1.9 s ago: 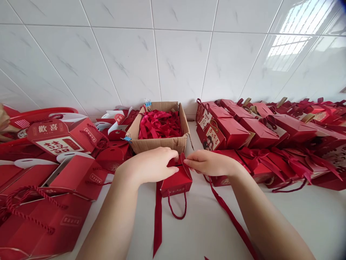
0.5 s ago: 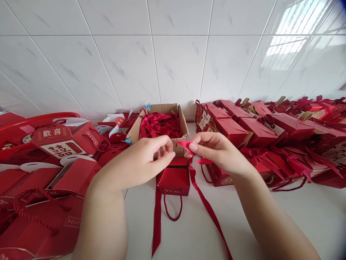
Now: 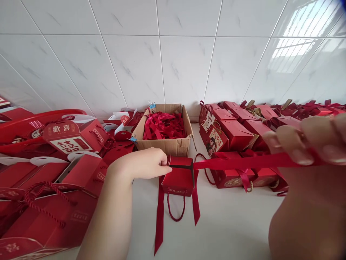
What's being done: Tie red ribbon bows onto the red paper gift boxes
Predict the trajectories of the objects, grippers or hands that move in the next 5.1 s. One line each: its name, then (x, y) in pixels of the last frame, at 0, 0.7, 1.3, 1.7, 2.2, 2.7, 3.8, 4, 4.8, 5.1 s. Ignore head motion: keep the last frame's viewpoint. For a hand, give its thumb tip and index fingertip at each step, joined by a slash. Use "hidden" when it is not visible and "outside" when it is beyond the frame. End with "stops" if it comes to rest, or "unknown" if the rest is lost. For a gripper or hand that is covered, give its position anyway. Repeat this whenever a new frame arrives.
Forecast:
small red paper gift box with cord handle: (179, 178) (184, 182) (184, 182) (184, 183) (184, 182) (184, 182) (184, 182) (182, 181) (188, 181) (189, 190)
red satin ribbon: (216, 164) (204, 186) (204, 189) (202, 191) (188, 168) (190, 168) (193, 171) (194, 167) (200, 173) (199, 182)
left hand: (171, 170)/(158, 176) (171, 168)/(160, 176) (168, 160)/(168, 162) (167, 161)/(163, 164) (136, 116)/(137, 116) (128, 115)/(133, 115) (153, 129)/(155, 118) (159, 128)/(159, 122) (161, 121)/(159, 104) (161, 129)/(167, 126)
right hand: outside/(306, 150) (178, 159)/(178, 167) (177, 161)/(179, 171) (178, 162)/(179, 167) (198, 157)/(205, 162) (203, 179)/(207, 177) (232, 143)/(233, 142) (242, 123)/(226, 127) (252, 126)/(252, 128) (258, 127)/(260, 128)

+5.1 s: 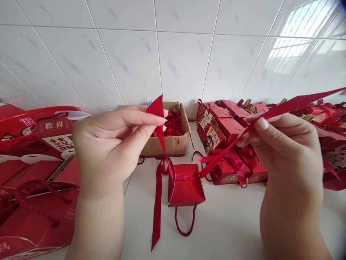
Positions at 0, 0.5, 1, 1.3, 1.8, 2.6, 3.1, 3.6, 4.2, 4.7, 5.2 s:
small red paper gift box with cord handle: (186, 186) (190, 191) (182, 194) (188, 182) (186, 176) (187, 177) (182, 180) (183, 181) (187, 182) stops
red satin ribbon: (196, 176) (199, 181) (187, 187) (192, 174) (190, 166) (190, 166) (185, 169) (185, 169) (188, 171) stops
left hand: (157, 125)/(163, 121) (161, 117)/(152, 113) (162, 118)/(152, 124) (160, 115)/(164, 120) (163, 113)/(171, 103) (161, 116)/(154, 87) (165, 115)/(161, 101) (173, 119)/(165, 93) (178, 123)/(171, 93) stops
right hand: (253, 123)/(256, 124) (245, 124)/(252, 132) (238, 114)/(238, 126) (242, 107)/(239, 122) (235, 111)/(237, 117) (224, 111)/(223, 122) (227, 109)/(224, 118) (222, 104)/(220, 113) (223, 104)/(221, 114) stops

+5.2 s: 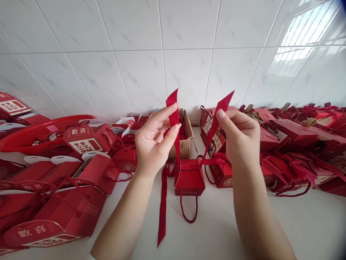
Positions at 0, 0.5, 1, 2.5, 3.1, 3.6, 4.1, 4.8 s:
red satin ribbon: (189, 168) (189, 168) (190, 168) (189, 163) (187, 164) (188, 164) (188, 155) (189, 151)
left hand: (181, 128)/(176, 106) (180, 127)/(174, 105) (176, 124)/(169, 102) (192, 132)/(187, 124) (191, 134)/(189, 130) (193, 139)/(193, 136) (184, 130)/(188, 151) (180, 138)/(181, 144)
right hand: (219, 113)/(217, 122) (221, 112)/(218, 122) (225, 111)/(221, 120) (196, 130)/(189, 135) (197, 124)/(195, 140) (201, 129)/(197, 137) (199, 145)/(192, 148) (202, 133)/(196, 130)

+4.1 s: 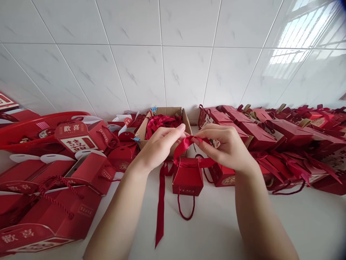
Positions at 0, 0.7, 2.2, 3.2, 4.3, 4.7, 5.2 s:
small red paper gift box with cord handle: (188, 178) (188, 178) (189, 180) (187, 177) (190, 181) (195, 190) (195, 190)
red satin ribbon: (188, 153) (190, 149) (192, 158) (189, 165) (191, 173) (197, 178) (198, 177)
left hand: (185, 127)/(189, 149) (181, 136)/(181, 143) (141, 149)/(150, 139) (158, 159)/(155, 158) (142, 148)/(140, 148) (181, 117)/(178, 115) (198, 113)/(197, 110)
right hand: (200, 143)/(193, 146) (204, 131)/(197, 128) (231, 165)/(227, 169) (240, 175)/(245, 184) (255, 175)/(257, 177) (214, 122)/(220, 134) (207, 120)/(213, 132)

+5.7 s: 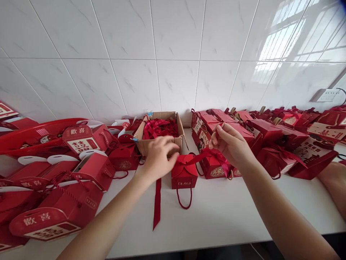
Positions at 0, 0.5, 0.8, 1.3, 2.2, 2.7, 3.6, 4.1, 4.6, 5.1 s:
small red paper gift box with cord handle: (184, 173) (187, 172) (186, 172) (187, 174) (189, 175) (190, 176) (191, 173) (190, 174) (191, 172) (194, 176)
red satin ribbon: (186, 163) (191, 161) (190, 164) (191, 167) (192, 166) (193, 169) (192, 165) (191, 166) (191, 164) (196, 161)
left hand: (178, 154)/(179, 149) (194, 170)/(194, 163) (193, 170)/(193, 163) (194, 173)/(195, 165) (189, 168)/(190, 170) (192, 170)/(192, 171) (171, 159)/(171, 165) (167, 158)/(168, 164) (169, 133)/(167, 133) (197, 118)/(190, 102)
right hand: (217, 126)/(217, 134) (225, 139)/(226, 146) (229, 149)/(228, 155) (233, 151)/(233, 156) (234, 142)/(235, 146) (239, 147)/(240, 150) (242, 147)/(242, 151) (244, 152)/(245, 157) (226, 121)/(223, 123) (204, 114)/(203, 115)

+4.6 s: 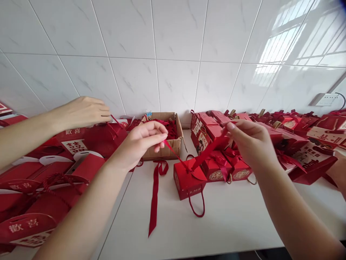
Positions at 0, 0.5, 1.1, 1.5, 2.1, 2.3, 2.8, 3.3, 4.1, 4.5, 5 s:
small red paper gift box with cord handle: (190, 180) (193, 183) (193, 183) (193, 183) (188, 184) (189, 184) (191, 186) (191, 182) (191, 183) (193, 188) (193, 188)
red satin ribbon: (190, 170) (195, 167) (194, 168) (191, 169) (195, 172) (195, 173) (197, 176) (193, 174) (192, 175) (195, 177) (197, 178)
left hand: (168, 137)/(166, 137) (197, 122)/(190, 105) (193, 120)/(186, 107) (177, 157)/(175, 148) (197, 181)/(198, 170) (197, 182)/(199, 171) (200, 186)/(201, 173) (179, 174)/(180, 179) (170, 178)/(170, 176) (164, 138)/(165, 134) (199, 126)/(196, 107)
right hand: (228, 126)/(224, 128) (204, 117)/(204, 118) (207, 115)/(207, 119) (224, 128)/(229, 134) (233, 151)/(235, 155) (235, 152)/(237, 156) (234, 149)/(237, 153) (237, 147)/(240, 151) (250, 151)/(250, 151) (239, 128)/(241, 128) (209, 120)/(209, 119)

